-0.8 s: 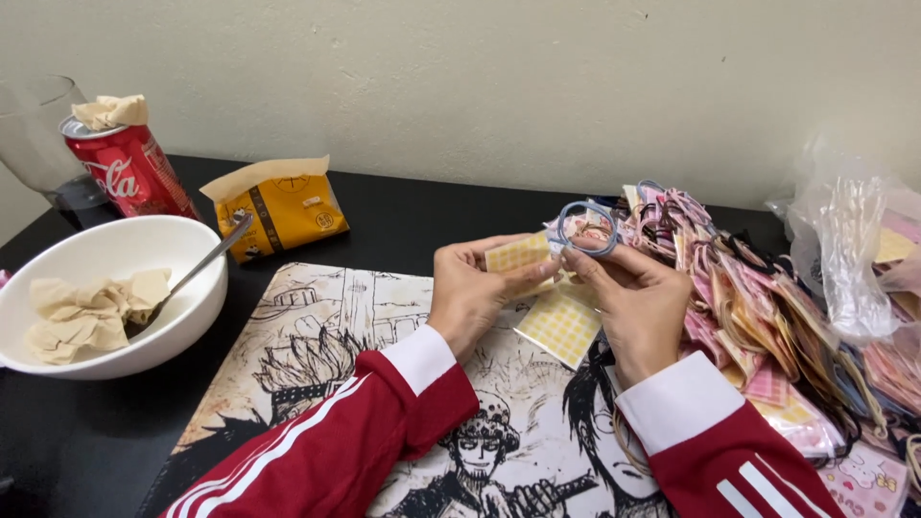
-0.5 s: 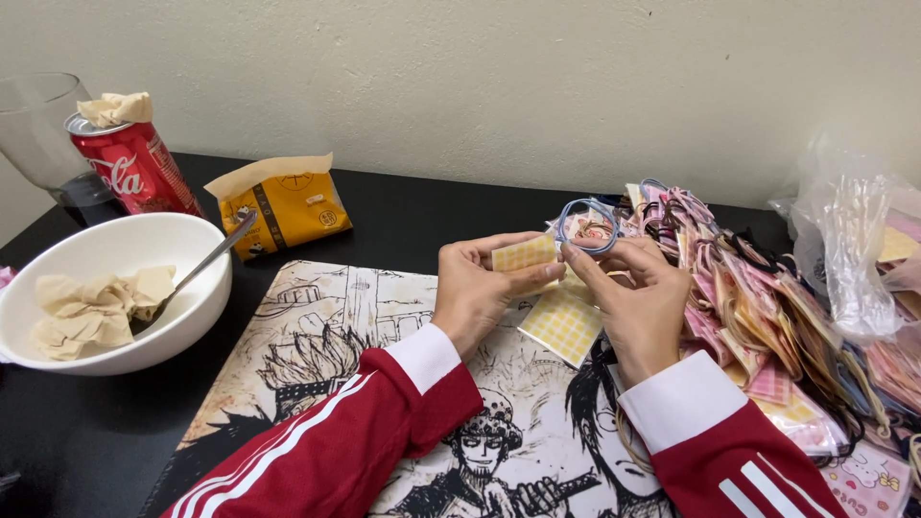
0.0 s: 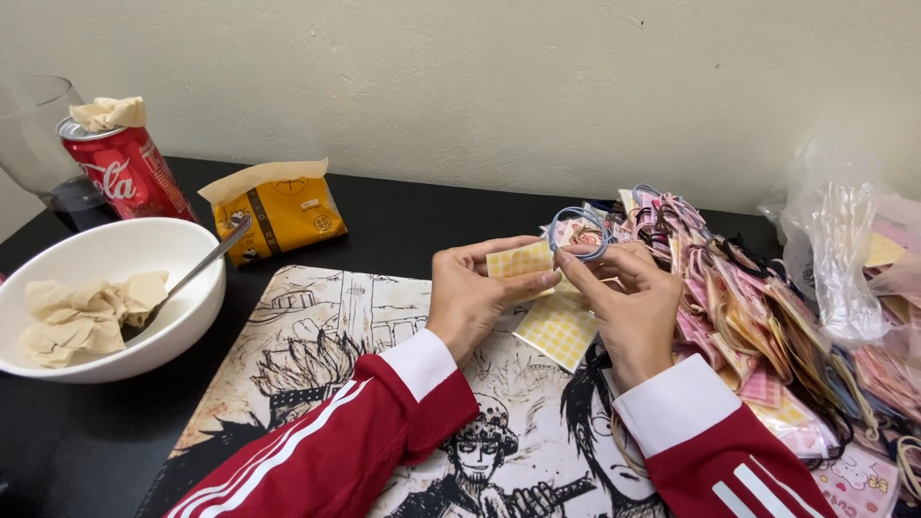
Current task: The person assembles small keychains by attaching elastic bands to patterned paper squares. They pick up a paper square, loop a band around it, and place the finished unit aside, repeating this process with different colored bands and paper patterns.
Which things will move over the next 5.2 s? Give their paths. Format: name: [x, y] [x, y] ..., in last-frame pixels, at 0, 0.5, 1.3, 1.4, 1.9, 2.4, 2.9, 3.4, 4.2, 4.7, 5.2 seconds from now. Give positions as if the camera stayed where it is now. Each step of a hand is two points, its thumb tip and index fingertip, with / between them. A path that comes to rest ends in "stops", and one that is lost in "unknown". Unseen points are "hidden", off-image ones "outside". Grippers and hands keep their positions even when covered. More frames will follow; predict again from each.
yellow gingham card in clear sleeve: [521, 260] [512, 259] [519, 262] [518, 266] [515, 261] [531, 263] [531, 253] [542, 251] [547, 254] [542, 246] [550, 274]
blue elastic band: [580, 233] [577, 233] [576, 234] [575, 240] [572, 247] [585, 252] [579, 245] [582, 245] hidden hidden hidden
left hand: [564, 283]/[543, 240] [572, 274]/[550, 252] [563, 285]/[542, 241] [563, 285]/[543, 241] [568, 283]/[549, 244] [561, 268]/[546, 252] [557, 262]/[541, 246] [553, 243]/[546, 242] [550, 249]/[542, 244] [541, 242]/[531, 231] [552, 255]/[544, 236]
right hand: [556, 259]/[570, 242] [555, 255]/[569, 241] [558, 258]/[570, 240] [554, 259]/[566, 241] [547, 263]/[554, 246] [558, 256]/[572, 242] [549, 262]/[561, 247] [555, 252]/[559, 241] [550, 257]/[552, 252] [564, 254]/[576, 225] [581, 242]/[589, 231]

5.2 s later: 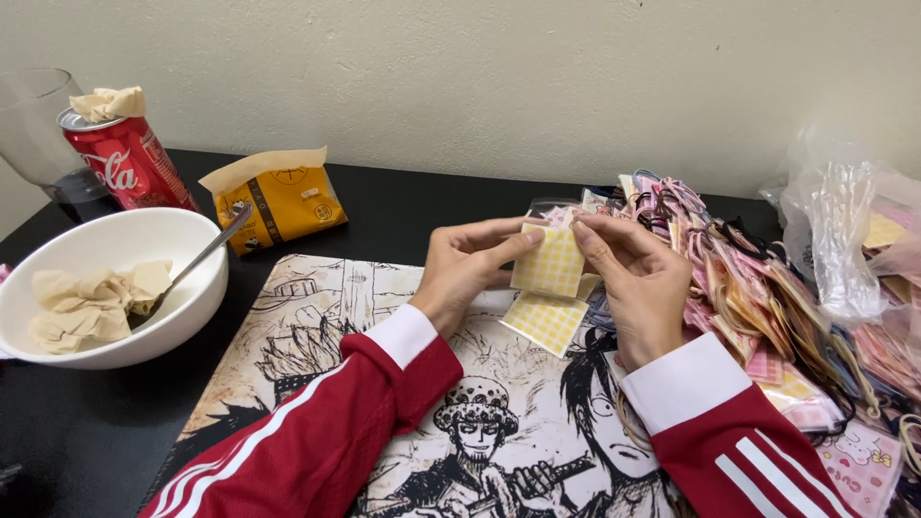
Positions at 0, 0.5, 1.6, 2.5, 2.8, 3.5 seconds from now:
left hand: [550, 238]/[542, 220] [542, 246]/[538, 228] [536, 269]/[539, 219] [541, 271]/[536, 226] [540, 268]/[535, 227] [548, 244]/[538, 236]
right hand: [579, 225]/[587, 214] [570, 238]/[592, 216] [579, 232]/[583, 227] [574, 233]/[583, 224] [570, 234]/[582, 225] [561, 234]/[566, 230]

